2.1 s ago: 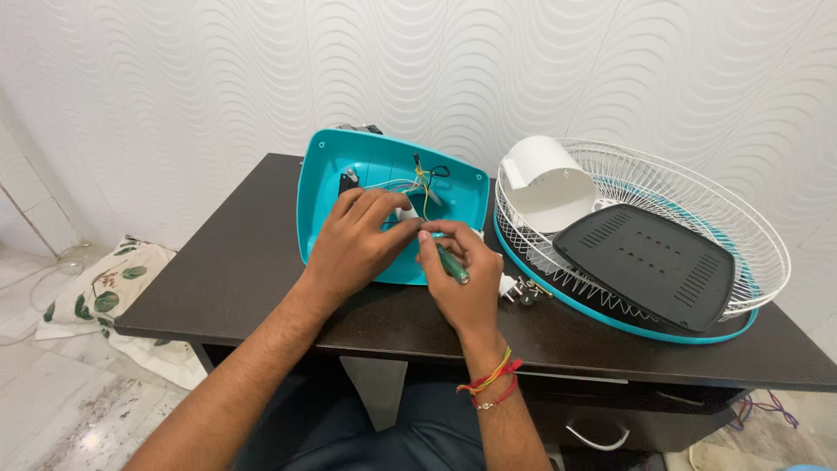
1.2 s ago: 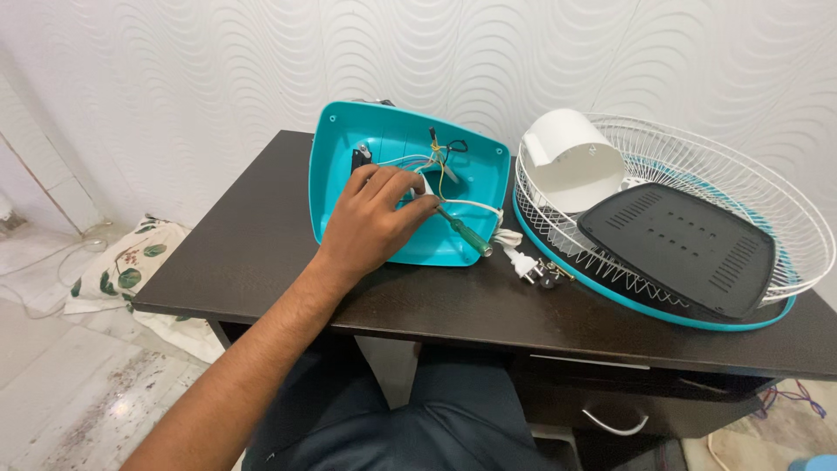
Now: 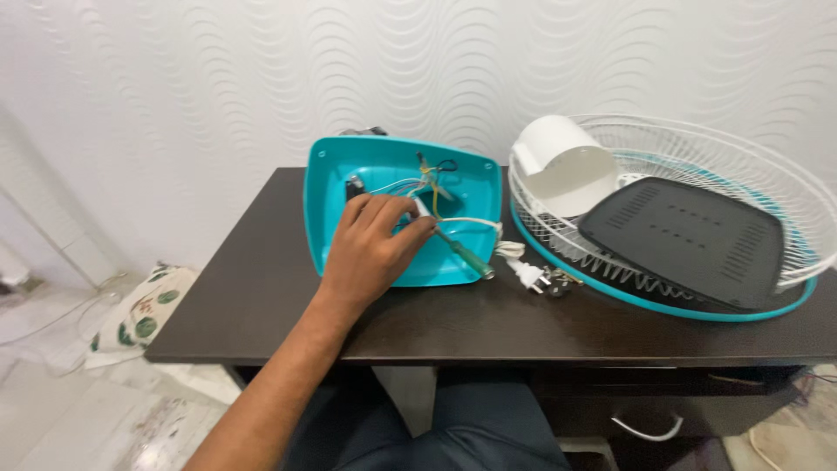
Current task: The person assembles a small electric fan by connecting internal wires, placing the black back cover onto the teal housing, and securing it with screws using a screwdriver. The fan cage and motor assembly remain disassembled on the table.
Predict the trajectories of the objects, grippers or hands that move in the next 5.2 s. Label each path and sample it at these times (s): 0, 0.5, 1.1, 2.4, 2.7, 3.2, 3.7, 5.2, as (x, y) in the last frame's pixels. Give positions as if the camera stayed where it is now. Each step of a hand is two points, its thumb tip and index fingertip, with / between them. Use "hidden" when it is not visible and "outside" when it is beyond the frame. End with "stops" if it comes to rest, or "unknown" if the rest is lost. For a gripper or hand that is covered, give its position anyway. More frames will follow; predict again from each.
green-handled screwdriver: (464, 253) (474, 254) (496, 232) (485, 236) (486, 245) (480, 250) (526, 288) (526, 270)
teal fan base housing: (403, 209) (412, 212) (417, 213) (418, 219) (421, 220) (420, 220) (418, 222) (419, 228)
left hand: (431, 231)/(429, 222) (437, 232)/(437, 223) (438, 228)/(435, 218) (451, 253)/(425, 194) (452, 265)/(424, 195) (436, 259)/(406, 202) (352, 190)/(312, 163) (330, 201)/(319, 196)
right hand: (468, 296)/(486, 289) (444, 299)/(467, 288) (485, 244)/(521, 219) (482, 246)/(480, 231) (481, 250)/(478, 237) (470, 251)/(470, 245) (539, 243)/(515, 263) (509, 240)/(498, 261)

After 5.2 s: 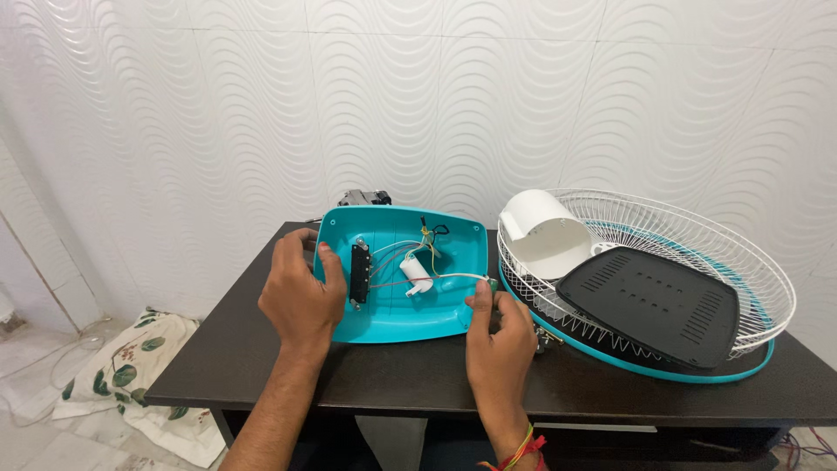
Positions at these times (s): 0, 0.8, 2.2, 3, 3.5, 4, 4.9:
green-handled screwdriver: (494, 314) (495, 307) outside outside (724, 399) (533, 332) (505, 324)
black vented cover: (649, 305) (649, 305) (650, 304) (652, 295) (570, 260) (416, 272) (398, 278)
left hand: (324, 247)/(314, 242) (317, 244)/(300, 232) (638, 378)/(659, 319) (608, 322)/(635, 305) (482, 257)/(483, 234) (328, 242)/(326, 219) (310, 250)/(307, 239)
right hand: (480, 287)/(471, 305) (476, 289)/(470, 309) outside/(796, 335) outside/(799, 344) (741, 326)/(725, 311) (508, 287)/(527, 269) (470, 296)/(490, 275)

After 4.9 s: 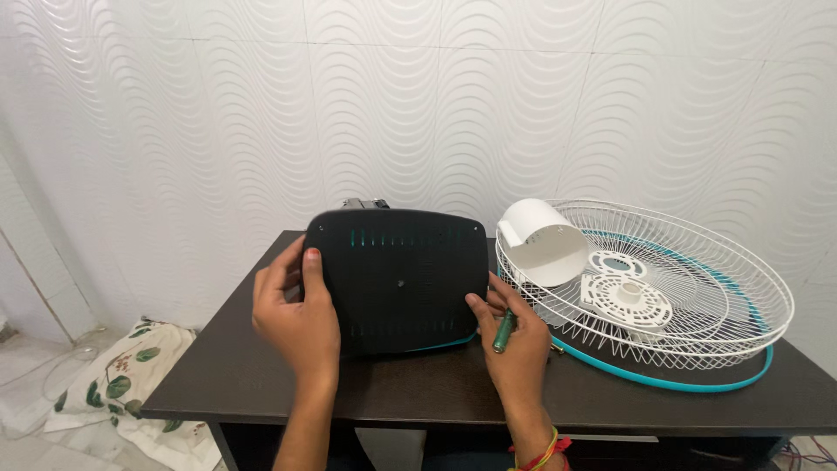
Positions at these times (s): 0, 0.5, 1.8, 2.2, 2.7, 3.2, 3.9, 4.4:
green-handled screwdriver: (505, 328) (514, 329) (513, 348) (541, 403) (544, 436) stops
black vented cover: (399, 281) (408, 296) (378, 317) (415, 382) (406, 405) stops
left hand: (312, 253)/(309, 242) (321, 274)/(316, 264) (280, 276)/(278, 265) (310, 398)/(312, 374) (288, 447)/(298, 429) (282, 440)/(288, 426) (281, 434)/(288, 424) (287, 431)/(292, 424)
right hand: (470, 301)/(490, 279) (478, 300)/(499, 285) (472, 312)/(485, 290) (503, 383)/(510, 354) (515, 424)/(502, 397) (515, 426)/(501, 399) (512, 415)/(508, 388) (520, 417)/(512, 389)

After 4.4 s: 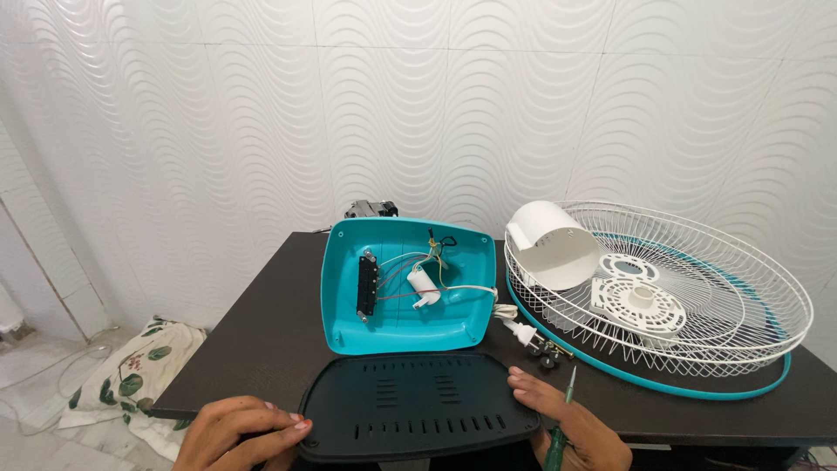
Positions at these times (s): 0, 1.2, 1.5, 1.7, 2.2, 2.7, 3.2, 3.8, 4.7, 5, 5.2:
green-handled screwdriver: (560, 436) (560, 432) (560, 426) (557, 421) (547, 362) (532, 317) (522, 302) (507, 285) (487, 295) stops
teal fan base housing: (408, 287) (408, 287) (408, 287) (408, 287) (408, 287) (408, 287) (419, 217) (418, 215) (459, 242) (444, 238) (444, 237)
black vented cover: (418, 404) (421, 401) (421, 399) (420, 391) (421, 328) (420, 292) (416, 283) (416, 282) (380, 302) stops
left hand: (298, 433)/(303, 426) (307, 431)/(306, 423) (307, 427)/(307, 421) (309, 423)/(312, 410) (329, 338)/(319, 302) (346, 269)/(331, 233) (344, 255)/(344, 238) (339, 254)/(342, 245) (459, 256)/(441, 225) (462, 265)/(431, 252) (460, 264)/(434, 251)
right hand: (532, 419)/(523, 390) (525, 417)/(522, 389) (526, 411)/(524, 382) (523, 396)/(525, 373) (513, 342)/(520, 307) (495, 306)/(517, 267) (487, 292)/(506, 257) (475, 278)/(500, 253) (447, 300)/(462, 267) stops

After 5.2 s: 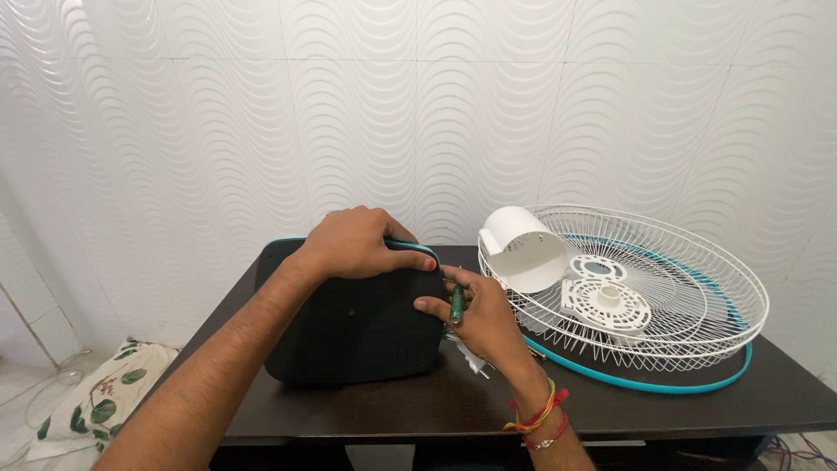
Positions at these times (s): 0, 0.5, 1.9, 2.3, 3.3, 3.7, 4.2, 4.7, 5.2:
green-handled screwdriver: (456, 301) (466, 303) (452, 344) (397, 393) (454, 337) (465, 368) (510, 412) (605, 408) (592, 401)
teal fan base housing: (408, 246) (383, 239) (342, 260) (311, 289) (336, 254) stops
black vented cover: (351, 313) (362, 310) (329, 340) (268, 365) (332, 331) stops
left hand: (431, 272)/(407, 259) (377, 273)/(359, 199) (240, 311)/(265, 323) (174, 308)/(216, 340) (240, 315)/(268, 333) (257, 329)/(267, 344) (269, 329)/(239, 312) (476, 393)/(466, 375) (519, 373)/(504, 355)
right hand: (415, 308)/(437, 275) (423, 305)/(436, 277) (403, 349)/(425, 300) (347, 396)/(376, 327) (413, 334)/(431, 297) (428, 356)/(447, 339) (493, 375)/(475, 364) (572, 371)/(569, 363) (558, 386)/(559, 381)

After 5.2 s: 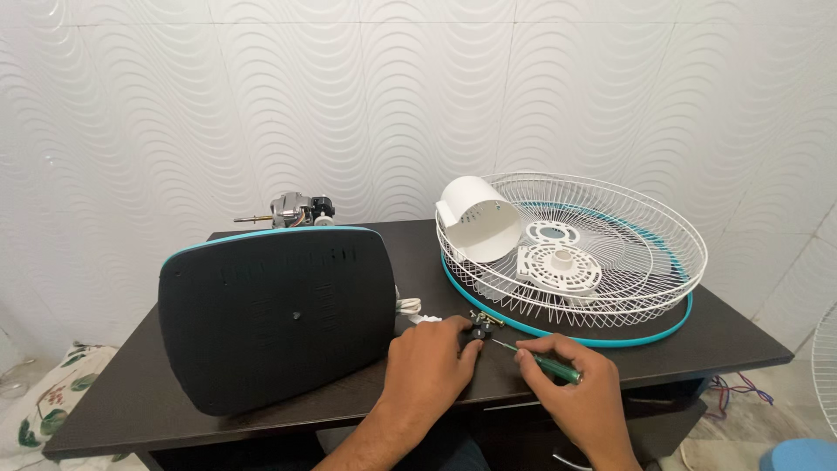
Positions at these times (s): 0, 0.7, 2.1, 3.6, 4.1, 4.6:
green-handled screwdriver: (549, 365) (546, 361) (445, 280) (410, 240) stops
teal fan base housing: (281, 232) (281, 232) (281, 232) (195, 254) stops
small black rubber foot: (476, 335) (478, 336) (405, 275) (372, 243) stops
left hand: (479, 345)/(466, 329) (484, 344)/(476, 339) (359, 239)/(348, 214) (359, 262)/(360, 241) stops
right hand: (517, 354)/(519, 349) (519, 349)/(515, 338) (414, 280)/(405, 270) (374, 246)/(372, 235) stops

